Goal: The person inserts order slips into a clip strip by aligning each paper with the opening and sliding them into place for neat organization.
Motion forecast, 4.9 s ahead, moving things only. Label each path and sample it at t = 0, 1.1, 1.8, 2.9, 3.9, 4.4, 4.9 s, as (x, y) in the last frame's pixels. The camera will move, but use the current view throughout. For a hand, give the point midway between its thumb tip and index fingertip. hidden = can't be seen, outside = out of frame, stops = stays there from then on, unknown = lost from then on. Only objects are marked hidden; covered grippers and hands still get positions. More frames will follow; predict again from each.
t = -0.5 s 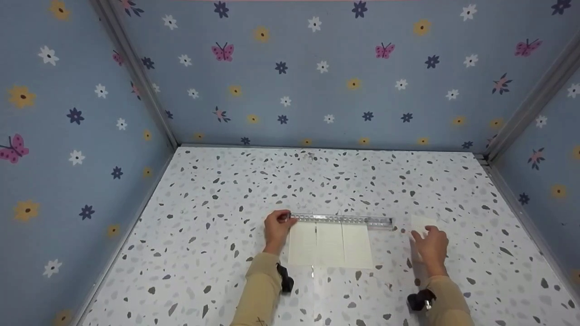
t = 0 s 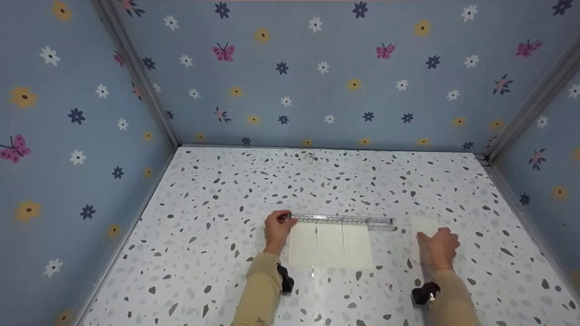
cream paper order slip: (426, 239) (425, 241) (426, 242) (417, 244) (408, 247) (402, 247) (398, 243)
right hand: (423, 229) (423, 234) (428, 233) (422, 234) (410, 237) (404, 235) (400, 232)

